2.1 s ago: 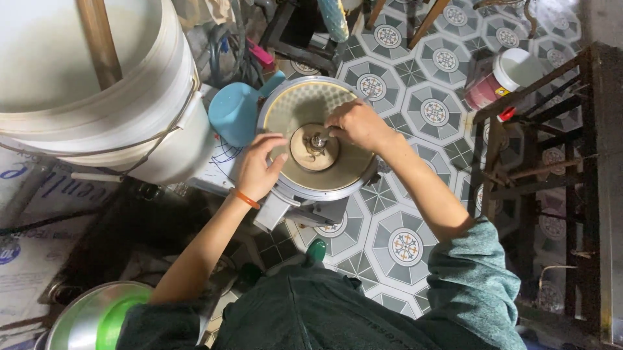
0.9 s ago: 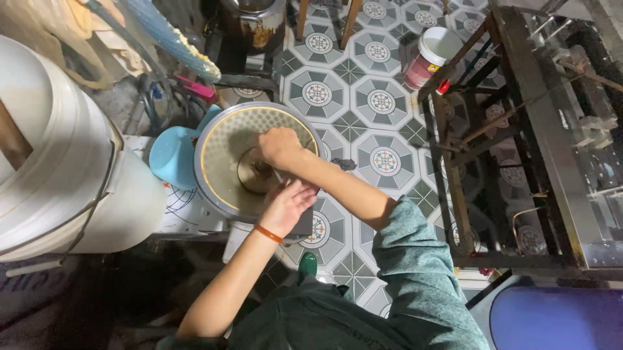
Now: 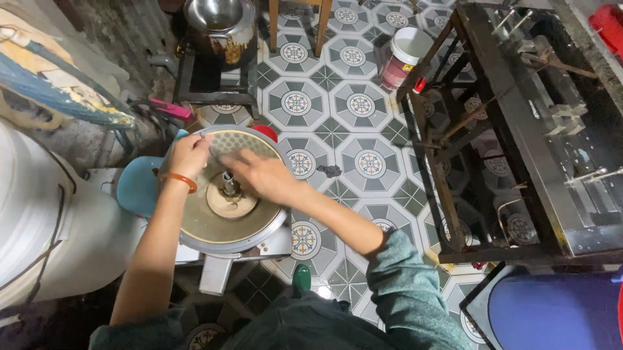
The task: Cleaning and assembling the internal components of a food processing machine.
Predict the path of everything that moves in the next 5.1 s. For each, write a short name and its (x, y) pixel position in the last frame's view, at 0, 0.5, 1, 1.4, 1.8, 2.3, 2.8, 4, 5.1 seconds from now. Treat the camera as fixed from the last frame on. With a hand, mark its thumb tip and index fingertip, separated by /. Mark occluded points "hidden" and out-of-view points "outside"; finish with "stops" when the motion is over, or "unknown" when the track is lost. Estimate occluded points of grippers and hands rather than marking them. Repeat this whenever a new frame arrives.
metal socket wrench: (220, 163) (232, 177) (233, 190) (236, 191) (213, 173) (227, 169) (226, 177) (231, 180) (200, 176)
left hand: (209, 140)/(212, 146) (178, 180)/(147, 154) (230, 206)/(228, 197) (229, 206)/(237, 201) (183, 187)/(181, 173) (207, 130)/(216, 133) (182, 182)/(153, 161) (201, 188)/(184, 172) (195, 187)/(182, 165)
right hand: (245, 188)/(228, 164) (225, 192)/(226, 172) (217, 167)/(221, 175) (206, 160)/(215, 166) (227, 176)/(229, 169) (234, 180)/(222, 165) (217, 170)/(222, 167) (228, 183)/(225, 176) (217, 176)/(204, 171)

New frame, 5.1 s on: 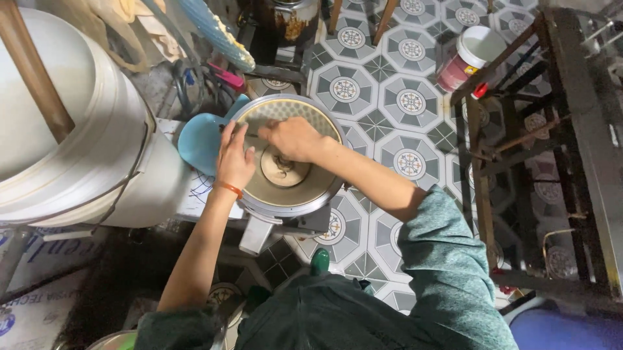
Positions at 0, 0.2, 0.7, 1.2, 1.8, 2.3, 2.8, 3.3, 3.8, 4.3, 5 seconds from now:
metal socket wrench: (263, 138) (271, 144) (268, 138) (271, 134) (285, 140) (292, 144) (294, 141) (293, 138) (296, 143) (301, 147) (290, 143)
left hand: (253, 149)/(245, 126) (251, 142)/(247, 118) (242, 153)/(220, 131) (232, 157)/(224, 140) (230, 157)/(221, 139) (233, 154)/(224, 138) (240, 135)/(233, 115) stops
right hand: (279, 140)/(267, 134) (297, 154)/(269, 147) (303, 158)/(284, 142) (297, 160)/(285, 145) (274, 154)/(286, 138) (282, 150)/(286, 132) (288, 151)/(285, 136) (284, 150)/(285, 136) (283, 148)/(291, 126) (294, 153)/(305, 145) (284, 149)/(299, 145)

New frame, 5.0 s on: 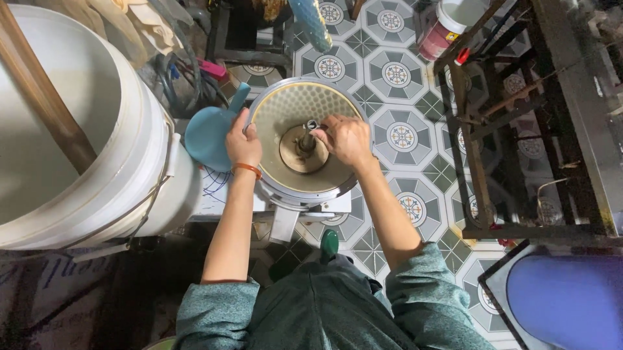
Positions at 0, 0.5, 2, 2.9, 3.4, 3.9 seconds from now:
metal socket wrench: (317, 126) (318, 126) (321, 127) (296, 109) outside hidden
left hand: (252, 125)/(247, 109) (252, 123)/(247, 108) (248, 125)/(244, 111) (290, 139)/(258, 100) outside unknown
right hand: (313, 133)/(325, 127) (312, 131)/(326, 127) (310, 131)/(329, 125) (294, 124)/(304, 108) (300, 167)/(286, 153) (307, 174)/(293, 164)

